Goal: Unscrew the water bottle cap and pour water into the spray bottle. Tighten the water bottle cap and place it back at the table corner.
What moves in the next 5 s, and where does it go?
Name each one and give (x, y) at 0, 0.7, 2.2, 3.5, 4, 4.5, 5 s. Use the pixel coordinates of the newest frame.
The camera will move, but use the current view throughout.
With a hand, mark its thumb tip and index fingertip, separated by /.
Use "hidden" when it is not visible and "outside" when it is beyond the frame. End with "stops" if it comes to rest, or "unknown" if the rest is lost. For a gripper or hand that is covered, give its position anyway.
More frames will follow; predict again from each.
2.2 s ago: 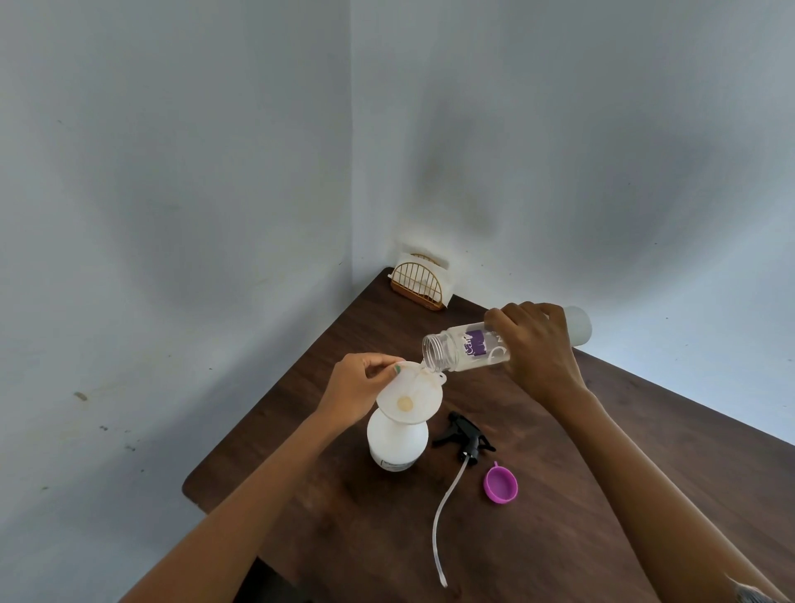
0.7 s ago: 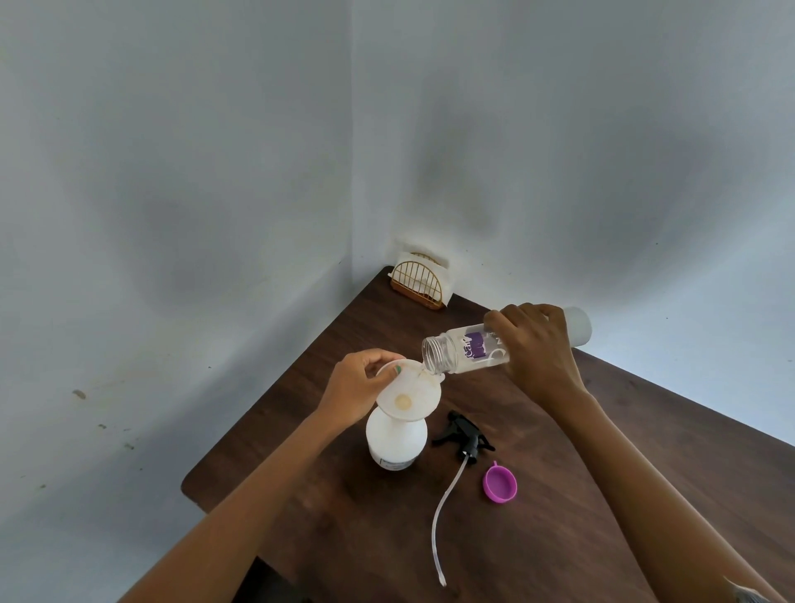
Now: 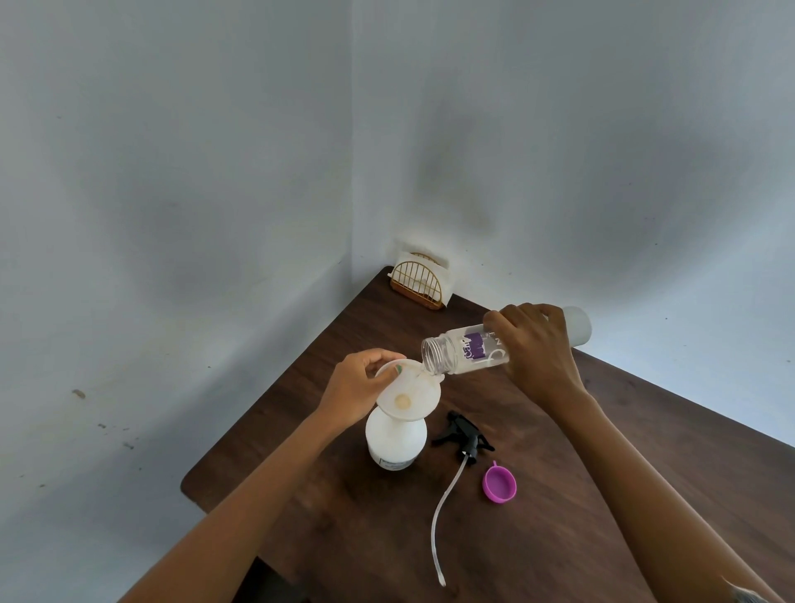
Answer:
clear water bottle: (497, 342) (495, 341) (495, 343) (505, 297) (488, 304) (485, 309) (509, 270)
purple bottle cap: (499, 485) (499, 485) (499, 485) (499, 485) (499, 485) (514, 479) (582, 151)
left hand: (402, 364)/(403, 351) (404, 366)/(403, 350) (403, 364)/(402, 350) (540, 303)/(518, 276) (521, 304)/(492, 285) (523, 307)/(492, 290) (550, 260)/(523, 239)
right hand: (495, 367)/(492, 325) (490, 363)/(489, 323) (488, 369)/(488, 327) (470, 305)/(496, 280) (493, 457)/(510, 445) (496, 465)/(513, 466) (576, 144)/(593, 143)

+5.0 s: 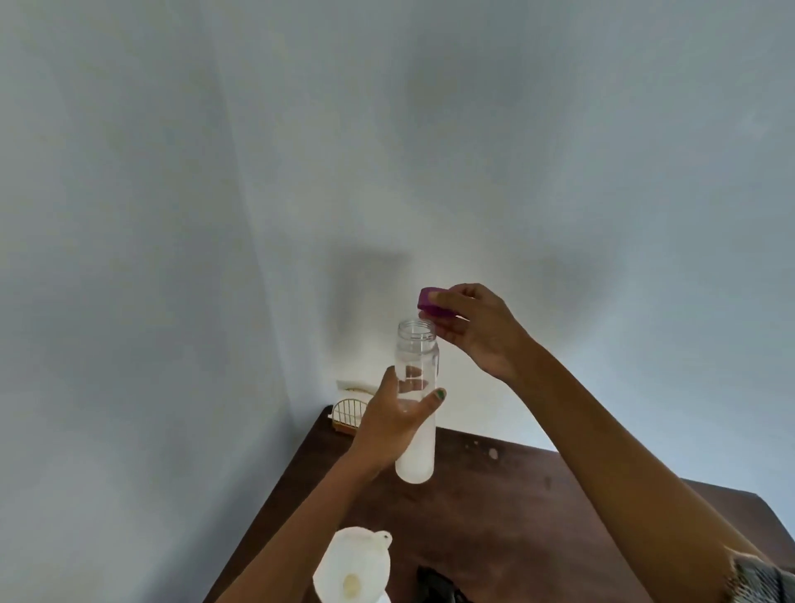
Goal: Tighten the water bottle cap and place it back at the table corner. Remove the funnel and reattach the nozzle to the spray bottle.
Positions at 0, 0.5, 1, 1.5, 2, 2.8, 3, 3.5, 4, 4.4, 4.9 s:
clear water bottle: (416, 404) (407, 403) (414, 405) (407, 409) (405, 408) (412, 418) (432, 436) (420, 411) (416, 405) stops
purple bottle cap: (435, 302) (406, 322) (419, 343) (412, 348) (408, 342) (417, 358) (425, 384) (417, 382) (414, 373) (418, 364) (418, 364)
left hand: (446, 389)/(422, 370) (435, 380)/(412, 357) (445, 392)/(422, 362) (436, 395)/(412, 364) (435, 396)/(413, 371) (441, 410)/(420, 376) (439, 427)/(431, 399) (430, 420)/(410, 388) (430, 413)/(401, 382) (428, 415)/(399, 382) (355, 449)/(353, 428)
right hand: (431, 296)/(445, 290) (401, 339)/(405, 310) (384, 312)/(440, 325) (380, 326)/(426, 346) (385, 343)/(408, 332) (412, 379)/(397, 351) (433, 397)/(408, 380) (428, 385)/(410, 376) (427, 381)/(402, 359) (422, 401)/(400, 359) (390, 416)/(387, 396)

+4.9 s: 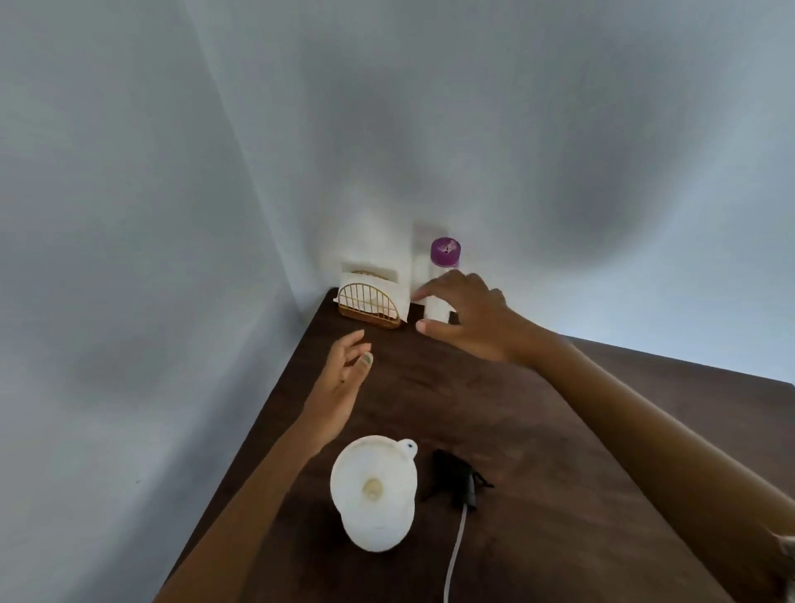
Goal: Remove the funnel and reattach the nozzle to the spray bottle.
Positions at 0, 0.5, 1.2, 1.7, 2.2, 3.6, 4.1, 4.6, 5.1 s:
white plastic funnel: (374, 480) (375, 490) (368, 489) (365, 489) (366, 487) (513, 338) (512, 337) (529, 345) (529, 345)
left hand: (373, 356)/(369, 330) (389, 527)/(348, 446) (395, 513)/(349, 467) (387, 526)/(351, 479) (387, 523)/(353, 479) (516, 347)/(490, 322) (511, 350)/(483, 320) (487, 428)/(505, 413) (414, 577)/(437, 563)
right hand: (418, 321)/(412, 294) (392, 447)/(373, 417) (392, 455)/(372, 429) (388, 460)/(370, 431) (391, 460)/(375, 439) (539, 362)/(533, 327) (523, 360)/(536, 320) (472, 457)/(491, 453) (456, 470)/(476, 462)

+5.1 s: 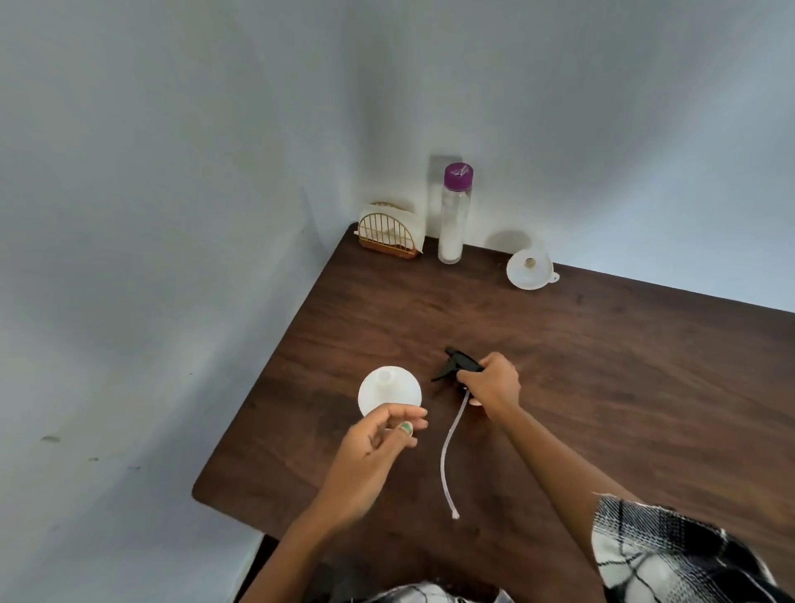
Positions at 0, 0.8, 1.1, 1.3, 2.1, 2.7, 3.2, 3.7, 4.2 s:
white spray bottle: (390, 394) (390, 394) (390, 394) (390, 394) (395, 409) stops
black spray nozzle with tube: (461, 366) (405, 214) (402, 244) (399, 277) (376, 364) (372, 342) (379, 348) (380, 358) (383, 358)
left hand: (409, 425)/(428, 415) (384, 363)/(395, 356) (381, 373)/(388, 367) (391, 383)/(385, 360) (394, 384)/(382, 367) (387, 382)/(371, 361) (389, 394)/(375, 375) (390, 386)/(377, 369) (389, 386)/(375, 368)
right hand: (457, 373)/(476, 368) (402, 234)/(428, 207) (398, 263)/(424, 238) (392, 292)/(414, 263) (376, 383)/(377, 369) (364, 362)/(376, 356) (369, 379)/(380, 363) (376, 387)/(380, 375) (377, 392)/(372, 370)

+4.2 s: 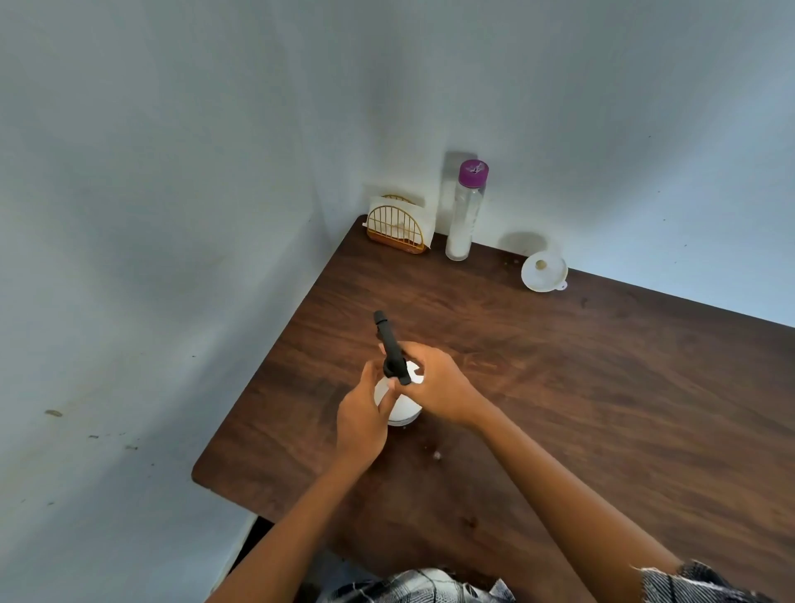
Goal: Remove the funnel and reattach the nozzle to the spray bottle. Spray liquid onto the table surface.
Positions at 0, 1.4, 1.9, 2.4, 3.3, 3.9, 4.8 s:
white spray bottle: (399, 402) (497, 514) (639, 571) outside (598, 457) (596, 314) (611, 283)
black spray nozzle with tube: (391, 349) (483, 409) (582, 454) (678, 515) (604, 379) (612, 253) (637, 232)
left hand: (398, 376)/(384, 358) (505, 477)/(503, 459) (633, 513)/(605, 477) (722, 577)/(699, 547) (605, 421)/(594, 400) (605, 305)/(597, 281) (612, 300)/(602, 262)
right hand: (388, 381)/(384, 359) (461, 396)/(447, 413) (555, 444)/(549, 473) (657, 486)/(650, 535) (588, 419)/(606, 403) (602, 280)/(606, 271) (630, 266)/(645, 226)

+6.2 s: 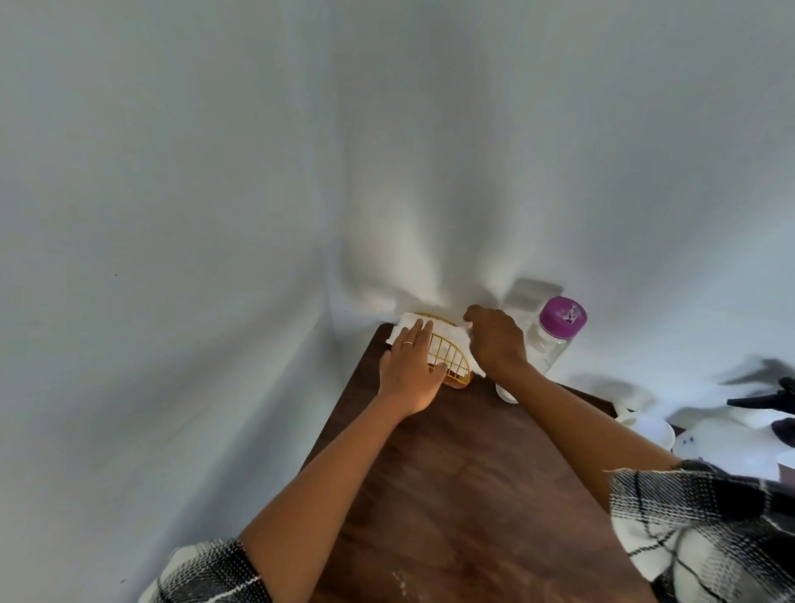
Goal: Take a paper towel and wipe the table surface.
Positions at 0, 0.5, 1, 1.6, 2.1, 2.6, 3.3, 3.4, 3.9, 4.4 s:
white paper towel: (450, 334) (446, 315) (450, 279) outside outside outside outside outside outside (519, 481)
left hand: (444, 359)/(429, 317) (447, 362)/(433, 318) (426, 324)/(407, 312) (593, 588)/(595, 563) outside outside outside outside outside outside
right hand: (483, 329)/(470, 315) (469, 281)/(461, 278) (505, 233)/(489, 222) (565, 473)/(543, 449) outside outside outside outside/(602, 589) outside (520, 507)/(519, 469)

